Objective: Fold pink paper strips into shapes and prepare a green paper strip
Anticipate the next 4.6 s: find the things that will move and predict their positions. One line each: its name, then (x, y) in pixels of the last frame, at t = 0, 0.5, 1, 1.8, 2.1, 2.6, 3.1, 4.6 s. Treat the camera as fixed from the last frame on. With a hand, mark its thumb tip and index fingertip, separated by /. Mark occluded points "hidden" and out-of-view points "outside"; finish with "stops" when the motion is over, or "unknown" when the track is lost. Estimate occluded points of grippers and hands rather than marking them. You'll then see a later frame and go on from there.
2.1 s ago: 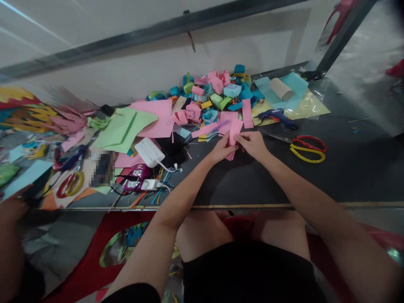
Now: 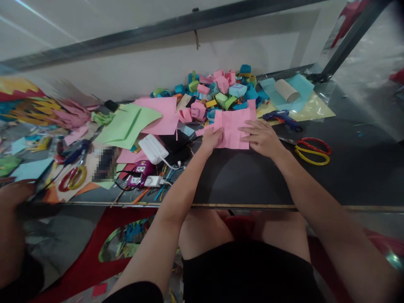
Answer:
creased pink paper square: (234, 130) (242, 143) (242, 140) stops
right hand: (249, 139)/(237, 141) (248, 156)/(245, 157) (243, 146)/(244, 148) (243, 144)/(243, 145) (241, 143)/(243, 144) (243, 144)/(243, 145) (248, 148)/(253, 130) (255, 147)/(246, 147)

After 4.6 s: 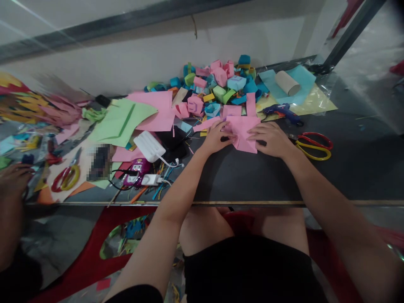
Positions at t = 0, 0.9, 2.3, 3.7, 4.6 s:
left hand: (233, 140)/(234, 136) (233, 140)/(234, 135) (238, 144)/(239, 136) (244, 147)/(241, 137) (244, 149)/(250, 149)
right hand: (255, 142)/(245, 143) (253, 148)/(248, 149) (254, 140)/(249, 142) (246, 136)/(244, 136) (257, 131)/(259, 131)

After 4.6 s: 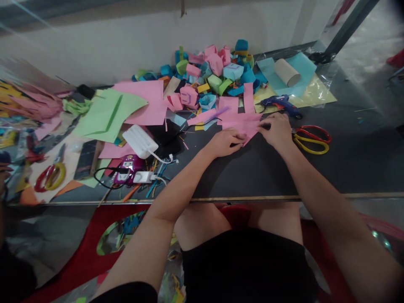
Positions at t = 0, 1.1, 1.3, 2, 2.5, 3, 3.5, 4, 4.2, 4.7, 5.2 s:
left hand: (241, 143)/(247, 144) (231, 142)/(245, 137) (230, 142)/(242, 137) (237, 139)/(239, 130) (237, 129)/(234, 132) (237, 130)/(235, 132) (236, 130)/(233, 130) (235, 129)/(233, 130) (237, 142)/(240, 138) (243, 156)/(240, 138) (243, 157)/(242, 139)
right hand: (255, 124)/(257, 125) (244, 140)/(251, 124) (247, 136)/(253, 124) (244, 138)/(242, 133) (242, 138)/(241, 131) (242, 138)/(241, 130) (243, 136)/(238, 133) (237, 143)/(240, 139) (238, 141)/(239, 137) (238, 143)/(236, 130) (238, 144)/(237, 132)

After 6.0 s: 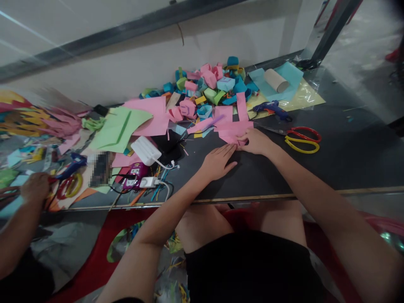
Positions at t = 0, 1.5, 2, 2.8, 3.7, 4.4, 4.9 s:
left hand: (236, 162)/(236, 146) (237, 144)/(236, 142) (242, 152)/(242, 139) (240, 149)/(241, 145) (237, 147)/(242, 140) (239, 151)/(240, 150) (239, 151)/(240, 152)
right hand: (234, 148)/(234, 141) (242, 139)/(238, 133) (242, 138)/(242, 136) stops

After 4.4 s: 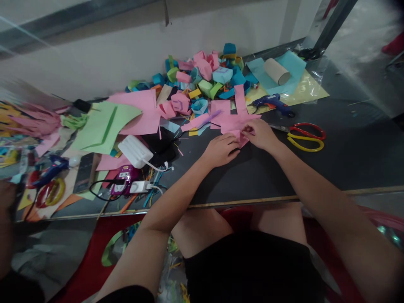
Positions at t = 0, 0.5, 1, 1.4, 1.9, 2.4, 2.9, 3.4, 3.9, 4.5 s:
left hand: (239, 150)/(240, 148) (239, 150)/(239, 151) (240, 153)/(241, 147) (241, 150)/(237, 150) (240, 151)/(239, 147) (239, 150)/(239, 149) (238, 150)/(239, 148) (238, 154)/(241, 150) (235, 140)/(239, 132) (235, 141)/(238, 131)

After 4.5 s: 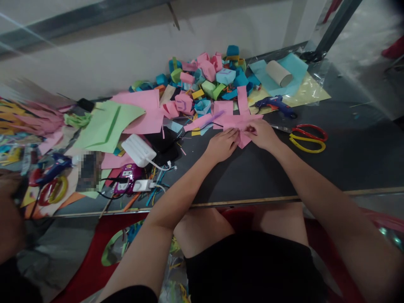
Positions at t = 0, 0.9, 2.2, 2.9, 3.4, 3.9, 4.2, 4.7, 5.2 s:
left hand: (237, 141)/(240, 132) (241, 147)/(241, 147) (234, 138)/(232, 142) (223, 129)/(222, 133) (232, 138)/(235, 131) (237, 146)/(242, 142) (237, 145)/(243, 140) (243, 152)/(244, 151) (234, 149)/(238, 149)

